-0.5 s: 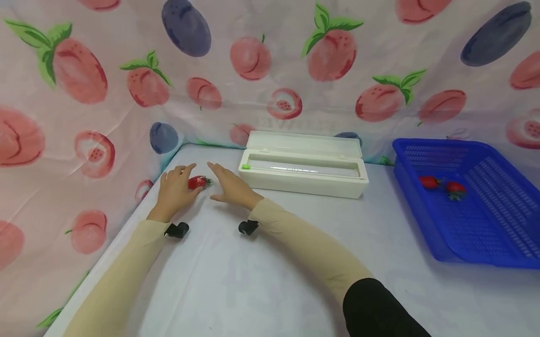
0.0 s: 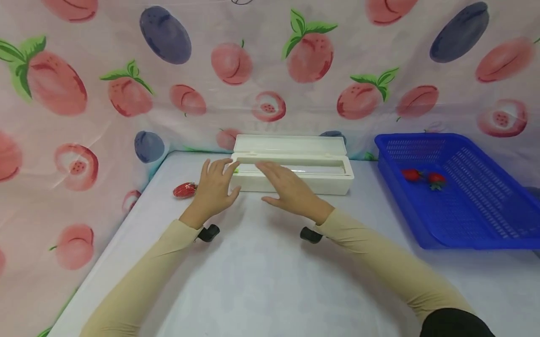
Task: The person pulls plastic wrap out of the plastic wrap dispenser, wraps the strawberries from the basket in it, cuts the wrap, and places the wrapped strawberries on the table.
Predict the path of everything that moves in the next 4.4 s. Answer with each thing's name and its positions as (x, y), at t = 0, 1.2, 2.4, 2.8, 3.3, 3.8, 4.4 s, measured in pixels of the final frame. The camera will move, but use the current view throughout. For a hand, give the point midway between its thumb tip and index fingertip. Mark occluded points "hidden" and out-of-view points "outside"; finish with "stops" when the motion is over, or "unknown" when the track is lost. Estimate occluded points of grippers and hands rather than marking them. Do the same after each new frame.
clear plastic wrap sheet: hidden hidden (294, 168) (311, 169) (306, 169) (297, 166) (298, 164)
left hand: (240, 174) (264, 178) (274, 168) (306, 166) (293, 164) (271, 165) (270, 160)
right hand: (260, 182) (322, 179) (326, 166) (327, 163) (327, 163) (328, 162) (330, 160)

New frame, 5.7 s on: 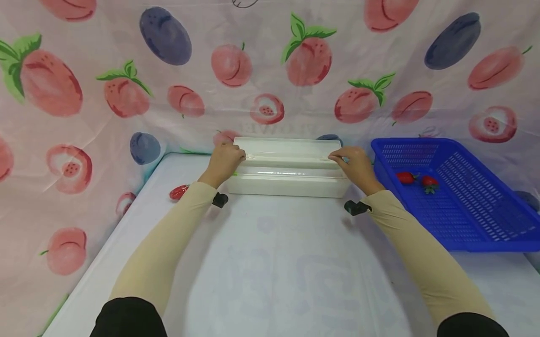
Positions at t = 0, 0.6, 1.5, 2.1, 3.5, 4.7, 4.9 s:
clear plastic wrap sheet: (288, 164) (289, 165) (291, 162) (291, 156) (293, 158) (293, 180) (294, 163)
left hand: (246, 158) (245, 155) (245, 152) (243, 143) (238, 148) (235, 186) (235, 158)
right hand: (330, 157) (336, 161) (344, 149) (348, 139) (360, 142) (361, 185) (361, 152)

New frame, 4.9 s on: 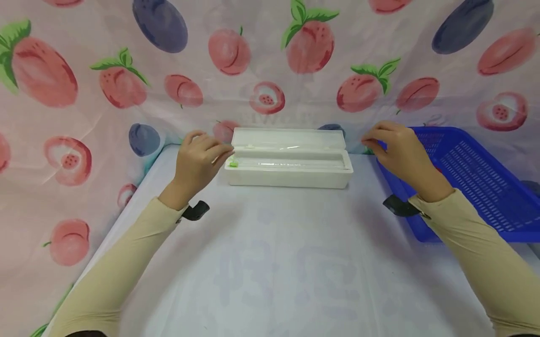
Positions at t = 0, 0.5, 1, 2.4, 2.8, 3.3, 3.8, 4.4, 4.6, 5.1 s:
clear plastic wrap sheet: (294, 154) (295, 142) (292, 204) (290, 210) stops
left hand: (234, 150) (233, 128) (237, 224) (247, 192) (234, 163) (230, 164) (237, 164) (237, 168) stops
right hand: (364, 143) (367, 123) (359, 229) (342, 209) (384, 171) (341, 167) (398, 138) (427, 150) (432, 152) (443, 166)

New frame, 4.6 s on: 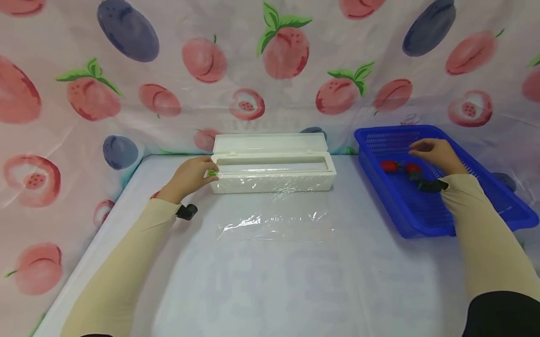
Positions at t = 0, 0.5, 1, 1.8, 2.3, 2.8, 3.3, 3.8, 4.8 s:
red strawberry with green leaves: (413, 170) (413, 170) (411, 169) (412, 170) (417, 173) (415, 176) (408, 175) (418, 152) (415, 124)
right hand: (409, 151) (421, 164) (414, 169) (416, 174) (417, 179) (417, 181) (409, 178) (420, 156) (414, 129)

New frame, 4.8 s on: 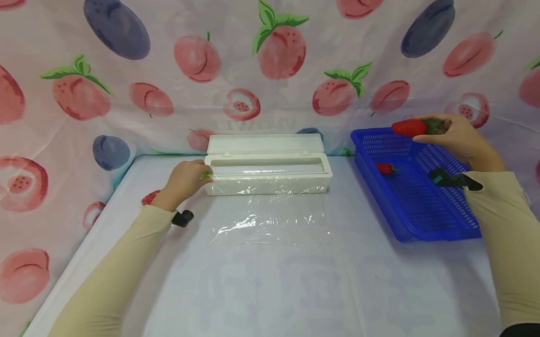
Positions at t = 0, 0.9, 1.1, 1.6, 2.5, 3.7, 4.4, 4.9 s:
red strawberry with green leaves: (413, 127) (315, 180) (298, 191) (276, 210) (271, 223) stops
left hand: (214, 179) (214, 177) (214, 177) (214, 177) (252, 194) (264, 224) stops
right hand: (411, 131) (315, 183) (297, 194) (277, 212) (272, 224) (276, 223) (278, 222) (280, 220)

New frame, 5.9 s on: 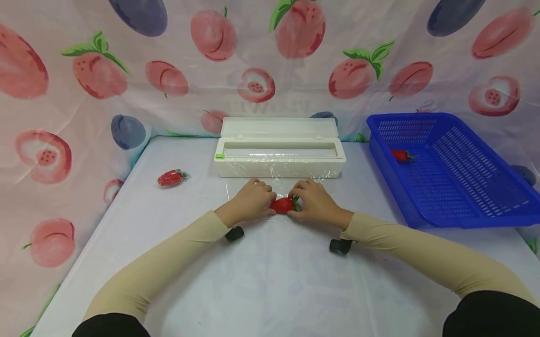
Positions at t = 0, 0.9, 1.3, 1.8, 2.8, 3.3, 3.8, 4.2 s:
clear plastic wrap sheet: (282, 194) (283, 194) (283, 194) (283, 191) (282, 190) (286, 189) (291, 189) (292, 189)
left hand: (275, 208) (262, 218) (263, 214) (261, 204) (254, 199) (277, 198) (285, 203) (285, 202)
right hand: (290, 206) (312, 219) (313, 220) (313, 208) (310, 201) (310, 201) (310, 198) (313, 190)

